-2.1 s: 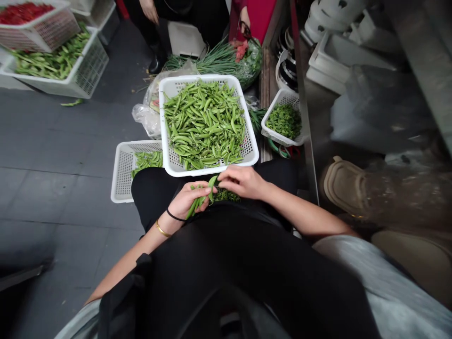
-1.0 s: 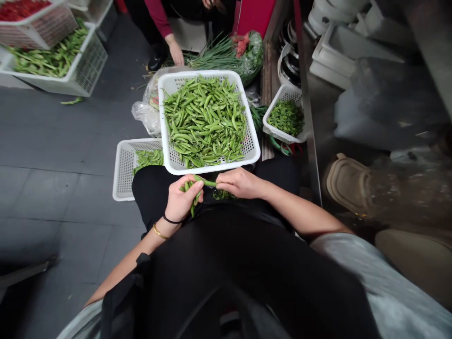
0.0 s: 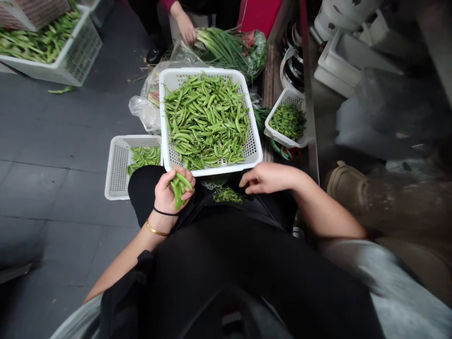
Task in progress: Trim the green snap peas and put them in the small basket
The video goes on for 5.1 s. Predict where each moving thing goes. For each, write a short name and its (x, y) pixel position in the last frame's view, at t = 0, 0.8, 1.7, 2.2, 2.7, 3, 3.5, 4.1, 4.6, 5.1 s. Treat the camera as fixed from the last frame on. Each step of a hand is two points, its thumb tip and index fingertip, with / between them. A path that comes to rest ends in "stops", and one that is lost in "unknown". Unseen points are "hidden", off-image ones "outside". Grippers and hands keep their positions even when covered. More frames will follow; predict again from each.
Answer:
bunch of green snap peas: (179, 188) (200, 191) (203, 211) (176, 185) hidden hidden hidden hidden hidden hidden
green snap pea pod: hidden hidden hidden hidden hidden hidden (214, 192) (218, 202) (217, 198) (215, 191)
left hand: (176, 169)/(181, 178) (213, 178)/(210, 179) (221, 205)/(218, 212) (175, 171)/(182, 168) (126, 146)/(126, 144) (162, 166)/(166, 163) (216, 184)/(214, 187) (221, 200)/(219, 202) (216, 188)/(211, 194) (216, 193)/(211, 193)
right hand: (244, 188)/(238, 185) (217, 189)/(219, 187) (224, 195)/(222, 196) (234, 193)/(236, 195) (203, 159)/(208, 158) (208, 153)/(209, 155) (220, 190)/(216, 189) (220, 196)/(220, 194) (222, 186)/(225, 192) (219, 193)/(223, 199)

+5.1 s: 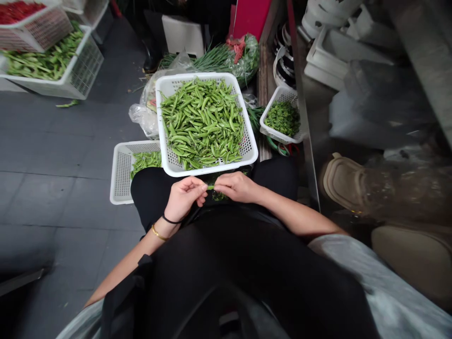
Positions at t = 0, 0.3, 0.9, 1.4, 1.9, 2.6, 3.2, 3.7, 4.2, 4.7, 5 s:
green snap pea pod: hidden hidden hidden (210, 187) (207, 203) (210, 190) (180, 187) (177, 187) hidden hidden hidden
left hand: (211, 188)/(206, 189) (214, 191)/(210, 195) (193, 179)/(194, 188) (208, 180)/(207, 189) (209, 187)/(213, 196) (211, 195)/(207, 196) (175, 178)/(178, 186) (184, 179)/(184, 182) (199, 175)/(199, 178) (207, 173)/(209, 179) (207, 167)/(211, 174)
right hand: (214, 189)/(218, 195) (218, 186)/(218, 191) (226, 157)/(225, 159) (214, 191)/(205, 193) (208, 183)/(212, 186) (211, 186)/(215, 191) (235, 185)/(230, 180) (216, 155)/(216, 156) (216, 157)/(217, 157) (210, 169)/(210, 169) (206, 160)/(208, 163)

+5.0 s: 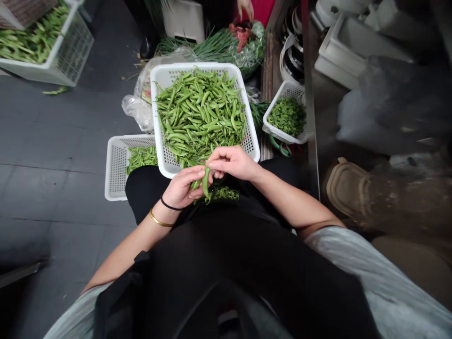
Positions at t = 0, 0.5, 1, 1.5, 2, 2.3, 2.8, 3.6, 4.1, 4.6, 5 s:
green snap pea pod: (206, 182) (188, 185) (169, 190) (156, 197) (182, 192) (193, 200) (153, 194) hidden hidden hidden hidden
green snap pea pod: (217, 203) (217, 203) (217, 203) (186, 215) (205, 192) (215, 202) (245, 184) (197, 188) (203, 212) (198, 207) (178, 200)
left hand: (207, 174)/(211, 181) (191, 177)/(196, 184) (167, 185)/(173, 190) (153, 190)/(159, 196) (183, 191)/(187, 191) (190, 201)/(188, 187) (156, 181)/(159, 190) (191, 184)/(187, 186) (209, 203)/(208, 200) (214, 215)/(214, 212) (171, 191)/(178, 191)
right hand: (206, 167)/(208, 169) (194, 167)/(198, 170) (199, 206)/(208, 206) (189, 218)/(189, 212) (193, 204)/(200, 203) (209, 207)/(214, 208) (228, 193)/(231, 195) (207, 194)/(202, 181) (224, 198)/(227, 204) (210, 208)/(217, 207) (233, 201)/(238, 204)

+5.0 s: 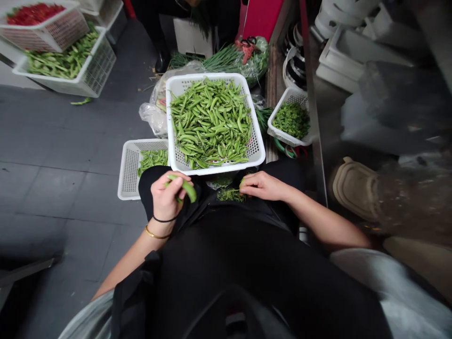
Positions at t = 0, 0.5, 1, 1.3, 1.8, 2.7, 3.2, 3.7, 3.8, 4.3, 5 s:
green snap pea pod: hidden hidden (205, 170) (208, 184) (207, 200) (179, 183) hidden hidden hidden hidden hidden
green snap pea pod: hidden hidden hidden hidden hidden hidden hidden (213, 197) (214, 202) (212, 199) (189, 188)
left hand: (183, 180)/(189, 181) (183, 175)/(183, 174) (206, 172)/(209, 172) (209, 177)/(209, 181) (212, 193)/(216, 191) (177, 176)/(181, 168) (179, 173)/(180, 172) (217, 191)/(214, 190) (217, 196)/(217, 194) (218, 203)/(217, 198) (188, 181)/(187, 180)
right hand: (240, 194)/(244, 198) (196, 162)/(207, 160) (214, 164)/(211, 168) (216, 189)/(219, 190) (240, 166)/(241, 170) (240, 188)/(240, 185) (202, 165)/(204, 166) (217, 208)/(219, 211) (223, 204)/(223, 207) (219, 200)/(222, 199) (249, 195)/(253, 190)

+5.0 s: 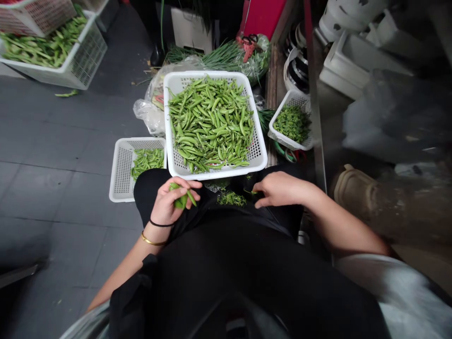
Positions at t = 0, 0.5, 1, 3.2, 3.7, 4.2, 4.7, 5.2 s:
green snap pea pod: hidden hidden hidden hidden hidden (213, 161) (204, 184) (210, 198)
left hand: (190, 190)/(188, 188) (201, 203)/(206, 185) (214, 188)/(206, 188) (93, 173)/(144, 180) unknown
right hand: (253, 204)/(257, 198) (210, 172)/(216, 171) (216, 201)/(224, 201) (200, 173)/(198, 171) (220, 169)/(220, 166) (234, 189)/(220, 174) (228, 198)/(222, 187) (246, 184)/(243, 191)

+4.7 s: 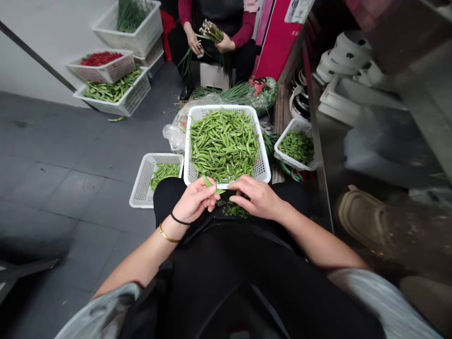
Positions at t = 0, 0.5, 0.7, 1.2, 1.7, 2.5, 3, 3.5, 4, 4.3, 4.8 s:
green snap pea pod: (212, 186) (217, 201) (212, 206) (219, 207) hidden hidden hidden hidden hidden hidden hidden
green snap pea pod: hidden hidden hidden hidden hidden (215, 206) (219, 203) (215, 205) (230, 208) (203, 207) (203, 195)
left hand: (219, 189)/(216, 187) (220, 205)/(220, 204) (215, 207)/(220, 200) (222, 196)/(219, 201) (200, 182)/(202, 183) (217, 193)/(220, 195) (214, 193)/(216, 197) (219, 201)/(220, 201) (230, 212)/(226, 217) (208, 198)/(205, 205) (215, 197)/(220, 193)
right hand: (230, 200)/(227, 192) (246, 189)/(244, 197) (249, 190)/(246, 187) (223, 196)/(229, 200) (229, 178)/(237, 182) (220, 198)/(222, 195) (232, 186)/(232, 189) (216, 215)/(224, 220) (233, 218)/(241, 224) (249, 204)/(249, 206) (222, 180)/(224, 179)

